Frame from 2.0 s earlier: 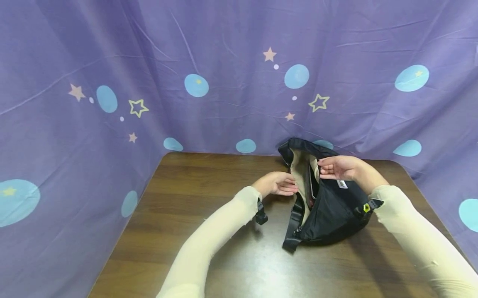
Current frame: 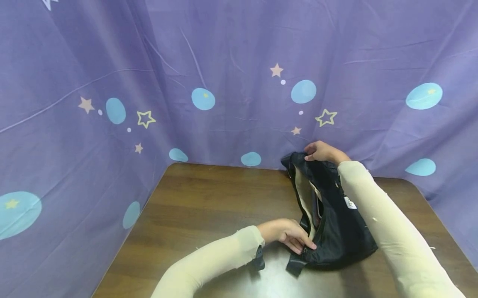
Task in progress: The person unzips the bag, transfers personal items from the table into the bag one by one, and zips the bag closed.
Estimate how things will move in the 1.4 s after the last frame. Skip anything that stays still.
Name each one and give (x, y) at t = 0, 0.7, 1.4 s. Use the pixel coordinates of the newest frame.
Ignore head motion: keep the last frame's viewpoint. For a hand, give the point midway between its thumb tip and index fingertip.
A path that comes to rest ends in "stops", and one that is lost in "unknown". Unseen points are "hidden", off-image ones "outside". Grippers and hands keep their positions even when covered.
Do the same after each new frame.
black shoulder bag: (331, 217) (325, 221) (322, 221)
left hand: (307, 246) (296, 246) (278, 233)
right hand: (299, 155) (296, 163) (306, 163)

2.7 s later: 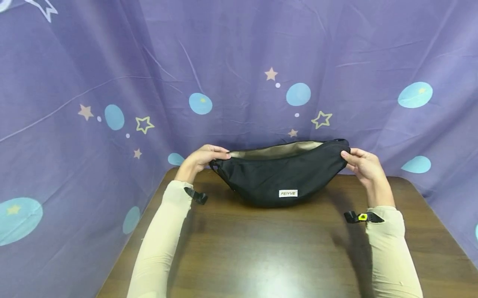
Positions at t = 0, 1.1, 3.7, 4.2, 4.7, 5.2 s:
left hand: (226, 156) (220, 157) (212, 164) (214, 152) (215, 152) (227, 154)

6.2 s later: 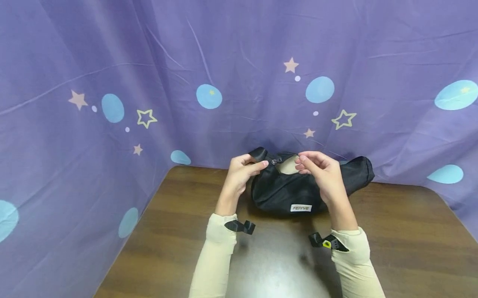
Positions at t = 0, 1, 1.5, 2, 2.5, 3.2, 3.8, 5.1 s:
black shoulder bag: (308, 185) (304, 186) (304, 187) (304, 189) (304, 188) (304, 189) (301, 187) (298, 185)
left hand: (260, 163) (270, 169) (270, 169) (271, 169) (269, 165) (263, 162) (251, 158) (236, 155)
right hand: (295, 156) (285, 166) (283, 169) (280, 171) (280, 172) (280, 171) (280, 172) (292, 170)

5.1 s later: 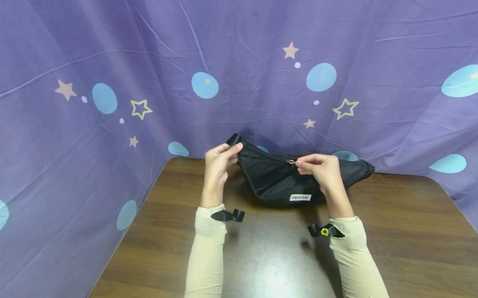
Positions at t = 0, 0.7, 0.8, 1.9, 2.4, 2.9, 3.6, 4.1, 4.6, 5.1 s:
left hand: (234, 147) (228, 146) (227, 146) (224, 149) (222, 149) stops
right hand: (291, 163) (304, 158) (306, 158) (309, 159) (314, 158) (320, 156) (322, 156) (324, 156) (328, 155) (330, 154)

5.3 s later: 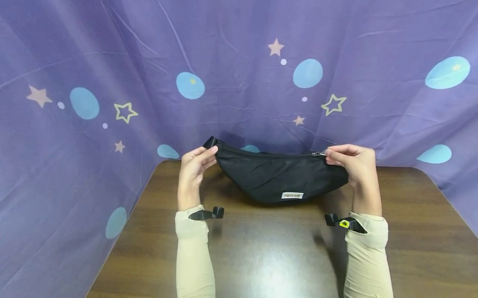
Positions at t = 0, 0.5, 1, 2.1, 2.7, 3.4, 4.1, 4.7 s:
right hand: (322, 150) (325, 150) (328, 149) (337, 148) (338, 149) (345, 147) (351, 145) (340, 149)

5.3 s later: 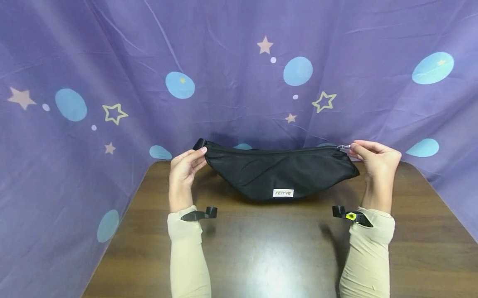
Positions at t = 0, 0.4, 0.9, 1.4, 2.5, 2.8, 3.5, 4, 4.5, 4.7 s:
left hand: (196, 152) (196, 151) (195, 151) (195, 150) (195, 149) (198, 146) (201, 145) (203, 151) (205, 160) (206, 160)
right hand: (347, 143) (349, 144) (349, 139) (351, 139) (360, 136) (357, 139) (346, 152) (342, 160) (337, 164) (338, 161)

